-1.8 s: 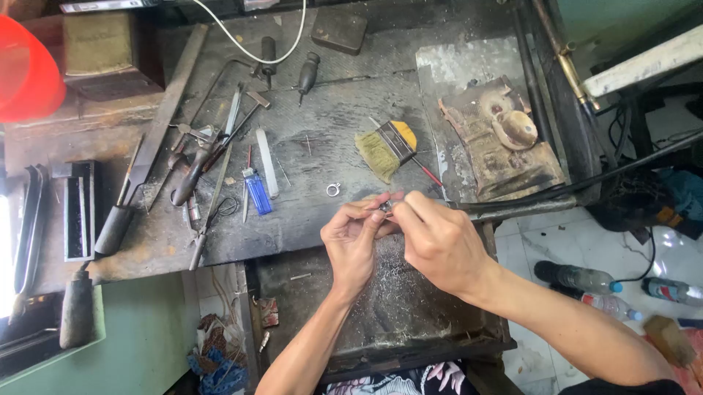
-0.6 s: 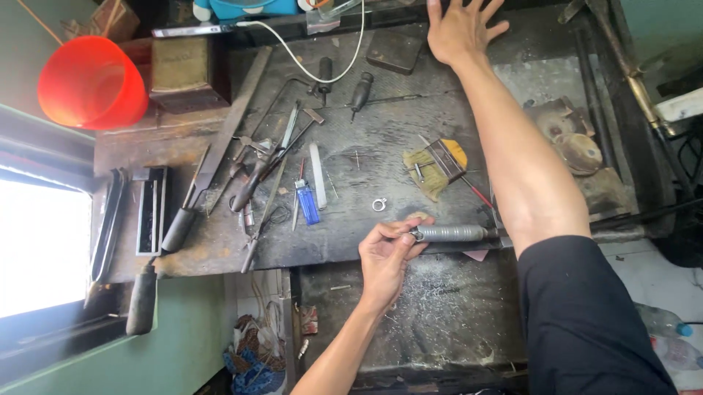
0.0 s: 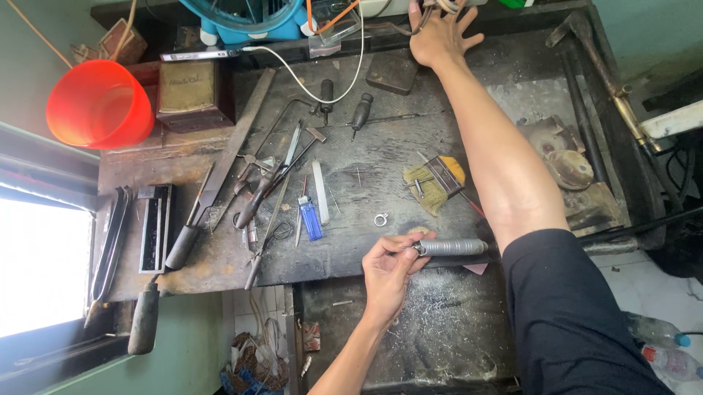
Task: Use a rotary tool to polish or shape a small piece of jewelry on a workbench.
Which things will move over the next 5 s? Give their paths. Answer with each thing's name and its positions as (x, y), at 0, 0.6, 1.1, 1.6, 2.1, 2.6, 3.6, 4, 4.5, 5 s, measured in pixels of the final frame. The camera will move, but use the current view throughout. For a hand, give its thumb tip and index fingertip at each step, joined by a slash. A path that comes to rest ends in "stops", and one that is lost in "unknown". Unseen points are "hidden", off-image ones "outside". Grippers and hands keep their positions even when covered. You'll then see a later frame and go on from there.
silver rotary tool handpiece: (453, 248) (449, 252) (457, 266) (484, 293) (511, 230) (502, 230) (497, 228) (498, 231) stops
small silver ring: (381, 219) (381, 219) (381, 219) (381, 219) (416, 223) (436, 216) hidden hidden hidden hidden
yellow-handled paintbrush: (436, 182) (436, 182) (436, 182) (436, 182) (436, 182) (445, 180) (439, 136) (442, 141) stops
small metal chuck key: (420, 187) (420, 187) (420, 187) (420, 187) (420, 187) (429, 190) (418, 141) (370, 151) (351, 162) (351, 162)
stubby black-handled awl: (361, 112) (361, 112) (361, 112) (361, 112) (361, 112) (361, 112) (361, 112) (376, 123) (381, 128) (381, 128)
left hand: (414, 253)/(402, 254) (411, 257)/(399, 258) (416, 273)/(406, 272) (384, 274)/(387, 276) (416, 229)/(420, 212) (433, 218)/(445, 208) (409, 150)/(404, 141) (359, 155)/(355, 159) (338, 208)/(336, 198) (370, 199)/(357, 190)
right hand: (416, 4)/(433, 1) (447, 124)/(449, 101) (477, 285)/(458, 280) (502, 288)/(494, 278) (495, 229)/(531, 219) (490, 227)/(522, 218) (484, 228)/(515, 219) stops

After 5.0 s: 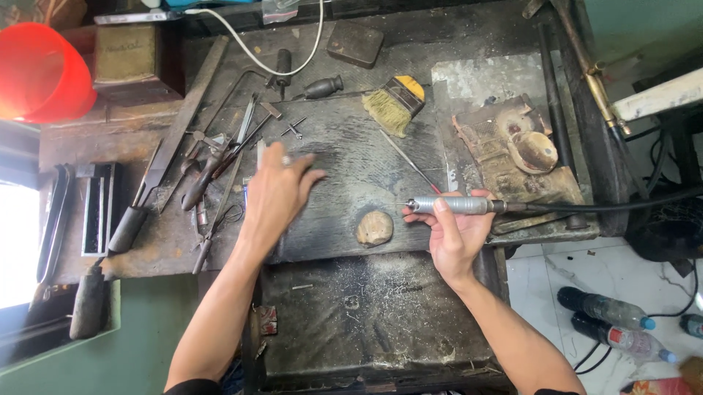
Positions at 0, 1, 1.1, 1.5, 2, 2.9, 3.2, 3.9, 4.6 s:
silver rotary tool handpiece: (450, 205) (449, 209) (450, 209) (441, 208) (440, 209) stops
left hand: (322, 169)/(311, 159) (385, 228)/(382, 215) (381, 224)/(383, 213) (376, 215)/(378, 209) (376, 215)/(378, 212) (375, 216)/(374, 215) stops
right hand: (439, 203)/(471, 190) (429, 212)/(471, 195) (430, 212)/(472, 195) (422, 211)/(463, 194) (416, 211)/(457, 195) stops

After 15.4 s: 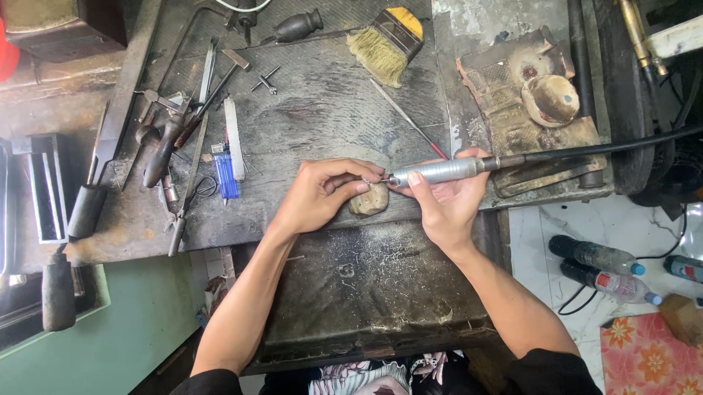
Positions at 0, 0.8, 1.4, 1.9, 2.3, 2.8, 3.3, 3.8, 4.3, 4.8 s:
right hand: (414, 174)/(457, 153) (415, 175)/(458, 153) (412, 177)/(459, 156) (412, 176)/(460, 157) (414, 177)/(461, 161) (412, 178)/(461, 159) (414, 179)/(461, 162) (423, 177)/(470, 162) (417, 179)/(465, 160) (415, 180)/(461, 159)

